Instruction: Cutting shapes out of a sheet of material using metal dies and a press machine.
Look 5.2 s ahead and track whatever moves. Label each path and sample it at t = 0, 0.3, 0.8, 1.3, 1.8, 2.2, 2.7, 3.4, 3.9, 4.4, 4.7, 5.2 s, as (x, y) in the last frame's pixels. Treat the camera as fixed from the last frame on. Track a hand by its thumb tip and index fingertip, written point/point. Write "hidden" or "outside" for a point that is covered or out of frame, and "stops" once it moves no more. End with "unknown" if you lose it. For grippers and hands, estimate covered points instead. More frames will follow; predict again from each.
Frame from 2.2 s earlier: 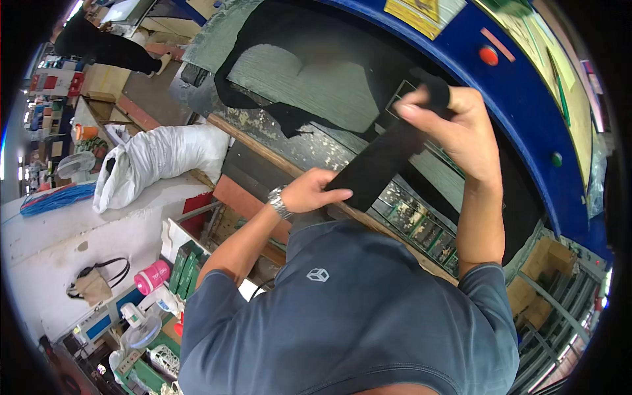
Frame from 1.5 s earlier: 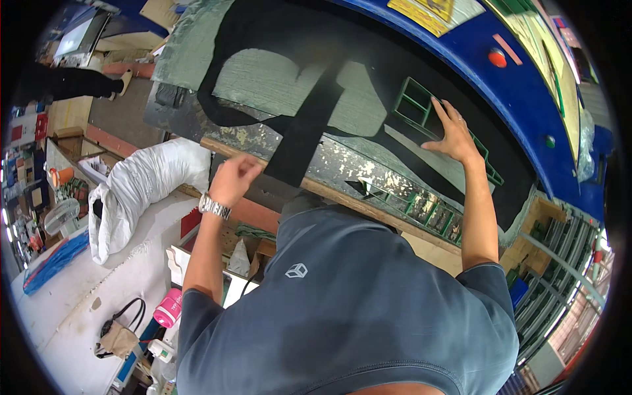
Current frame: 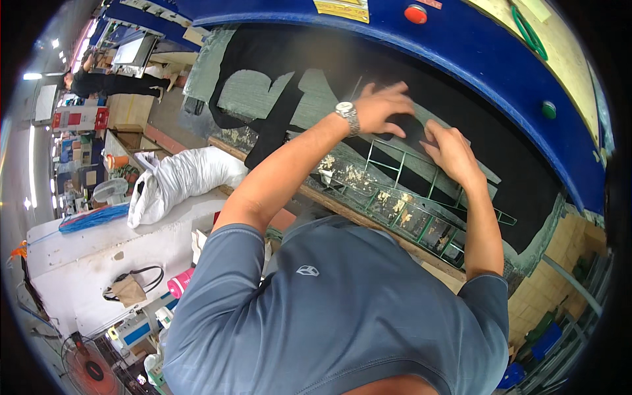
long black fabric strip: (276, 120) (276, 120) (276, 120) (285, 132) (301, 125) (249, 130) (172, 224) (204, 323) (258, 340) (317, 344) (325, 343) (325, 343)
long black fabric strip: (415, 131) (384, 136) (295, 129) (293, 133) (316, 125) (252, 129) (174, 222) (204, 322) (257, 340) (316, 345) (324, 343) (324, 343)
left hand: (399, 132)/(408, 107) (348, 141)/(333, 124) (261, 180)/(265, 166) (264, 180)/(268, 180) (264, 188)/(262, 178) (255, 150)/(238, 125) (226, 204)/(224, 192) (243, 299)/(250, 292) (296, 313)/(298, 307) (344, 317)/(347, 312) (346, 318)/(348, 310) (322, 304)/(323, 300)
right hand: (429, 147)/(440, 139) (432, 153)/(437, 142) (334, 65)/(342, 71) (329, 56)/(339, 54) (336, 57)/(341, 52) (241, 73)/(234, 67) (112, 246)/(103, 250) (167, 344)/(165, 347) (226, 362)/(226, 361) (296, 366)/(294, 367) (303, 362)/(299, 364) (277, 262)/(275, 258)

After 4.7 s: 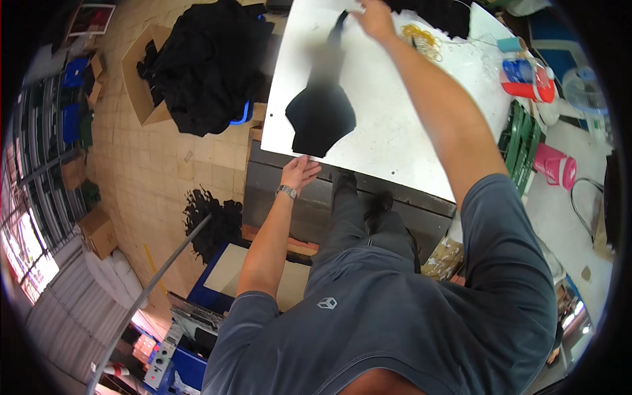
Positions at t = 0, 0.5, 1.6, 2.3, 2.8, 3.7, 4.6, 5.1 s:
black fabric sheet with cutouts: (347, 378) (347, 378) (347, 378) (347, 378) (347, 378) (304, 366) (279, 360) (280, 363)
left hand: (305, 154)/(309, 160) (351, 178)/(352, 176) (342, 364)/(342, 361) (364, 362)/(365, 359) (360, 355)/(364, 357) (368, 364)/(371, 357) (367, 360)/(369, 359) (365, 357)/(373, 358)
right hand: (351, 14)/(356, 4) (413, 253)/(416, 252) (273, 352)/(276, 364) (282, 345)/(283, 357) (203, 335)/(193, 329) (189, 307)/(184, 301) (197, 326)/(192, 320) (195, 324)/(191, 318)

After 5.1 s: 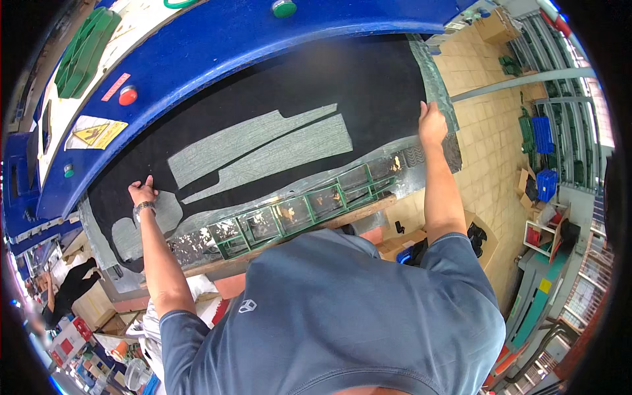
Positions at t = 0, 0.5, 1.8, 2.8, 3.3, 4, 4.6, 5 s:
black fabric sheet with cutouts: (257, 96) (240, 116) stops
green shield-shaped die: (90, 54) (90, 54) (90, 54) (90, 55) (95, 56) (391, 107) (383, 100) (383, 102)
green shield-shaped die: (83, 48) (83, 48) (83, 48) (81, 53) (85, 61) (393, 102) (386, 95) (386, 96)
left hand: (152, 174)/(141, 180) (162, 182)/(150, 184) (124, 243)/(122, 251) (135, 262)/(135, 259) (132, 257)/(132, 254) (188, 186)/(189, 178) (328, 151)/(328, 143) (341, 160)/(340, 151)
right hand: (423, 102)/(429, 110) (429, 110)/(439, 111) (181, 222)/(178, 206) (90, 79)/(83, 54) (83, 72)/(73, 60) (402, 158)/(383, 124) (398, 146)/(380, 119) (398, 145)/(381, 118)

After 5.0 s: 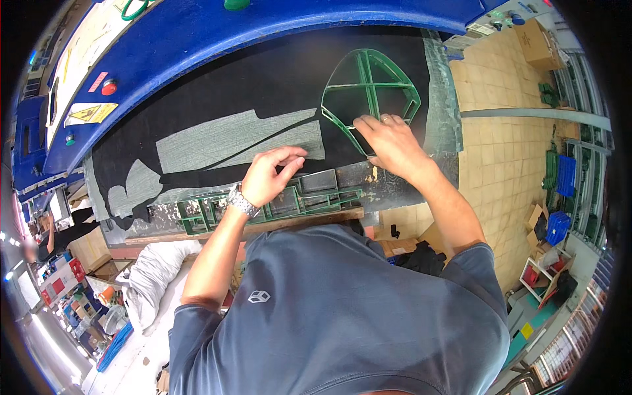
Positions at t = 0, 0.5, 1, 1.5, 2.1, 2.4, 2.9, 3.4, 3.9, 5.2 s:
green shield-shaped die: (369, 104) (369, 100) (369, 100) (369, 100) (365, 106) (366, 102) (367, 101) (368, 123) stops
green shield-shaped die: (371, 98) (310, 106) (270, 93) (303, 64) (293, 65) (293, 65) (291, 65) (296, 79) stops
sliding press table with cutting mat: (262, 146) (262, 146) (262, 146) (262, 146) (262, 146) (262, 146) (262, 146) (263, 126) (235, 131) (214, 200)
left hand: (300, 163)/(303, 153) (261, 160)/(263, 153) (236, 155)/(238, 149) (244, 149)/(246, 144) (269, 121)/(264, 105) (284, 105)/(278, 88) (283, 108)/(275, 97) (197, 214)/(193, 211) (172, 211)/(168, 204) (182, 196)/(171, 191)
right hand: (377, 156)/(360, 122) (334, 166)/(305, 136) (284, 149)/(259, 123) (280, 108)/(274, 74) (339, 81)/(349, 57) (383, 140)/(394, 94) (383, 152)/(392, 108) (401, 161)/(414, 144) (268, 163)/(275, 130) (226, 121)/(239, 112)

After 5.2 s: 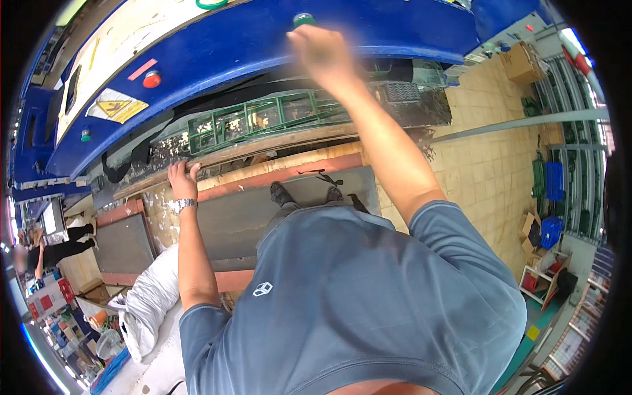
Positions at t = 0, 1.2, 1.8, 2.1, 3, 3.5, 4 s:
green shield-shaped die: (377, 64) (377, 64) (377, 64) (369, 60) (396, 58) stops
green shield-shaped die: (312, 57) (312, 57) (312, 57) (312, 57) (312, 57) (319, 47) (313, 36)
black shield-shaped fabric piece: hidden hidden hidden (368, 68) (305, 86) (226, 115) (226, 115)
black shield-shaped fabric piece: hidden hidden hidden (321, 35) (321, 35) (321, 35) (289, 41)
sliding press table with cutting mat: (257, 111) (263, 108) (249, 128) (278, 126) stops
left hand: (198, 164)/(187, 159) (199, 159)/(187, 155) (188, 155)/(187, 155) (321, 86)/(327, 88) (280, 85)/(278, 72) (247, 84)/(245, 81) (312, 59)/(312, 68)
right hand: (290, 32)/(296, 34) (359, 130)/(363, 112) (393, 125)/(392, 104) (381, 108)/(372, 80) (397, 94)/(393, 69) (316, 72)/(307, 46) (318, 46)/(310, 28)

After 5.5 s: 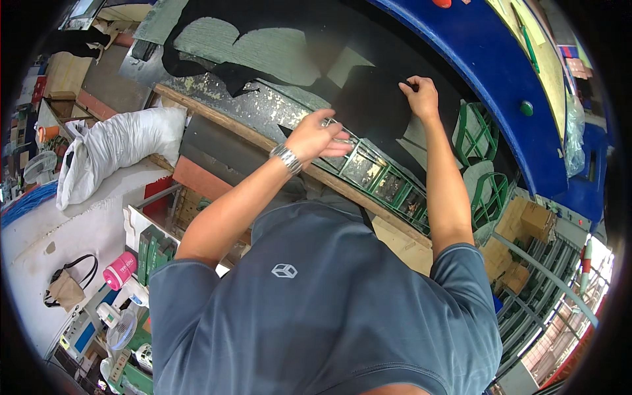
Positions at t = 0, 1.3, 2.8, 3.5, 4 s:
green shield-shaped die: (489, 200) (489, 200) (489, 200) (492, 202) (579, 143)
green shield-shaped die: (476, 133) (476, 133) (476, 133) (472, 131) (477, 156)
black shield-shaped fabric piece: (369, 105) (209, 288) hidden hidden hidden
black shield-shaped fabric piece: (375, 101) (211, 337) hidden hidden hidden
left hand: (338, 125)/(342, 120) (238, 270)/(226, 256) (243, 212)/(245, 204) (448, 157)/(453, 145) (441, 200)/(443, 189)
right hand: (402, 85)/(409, 82) (184, 308)/(181, 317) (436, 177)/(447, 164) (469, 226)/(482, 204) (562, 188)/(577, 149)

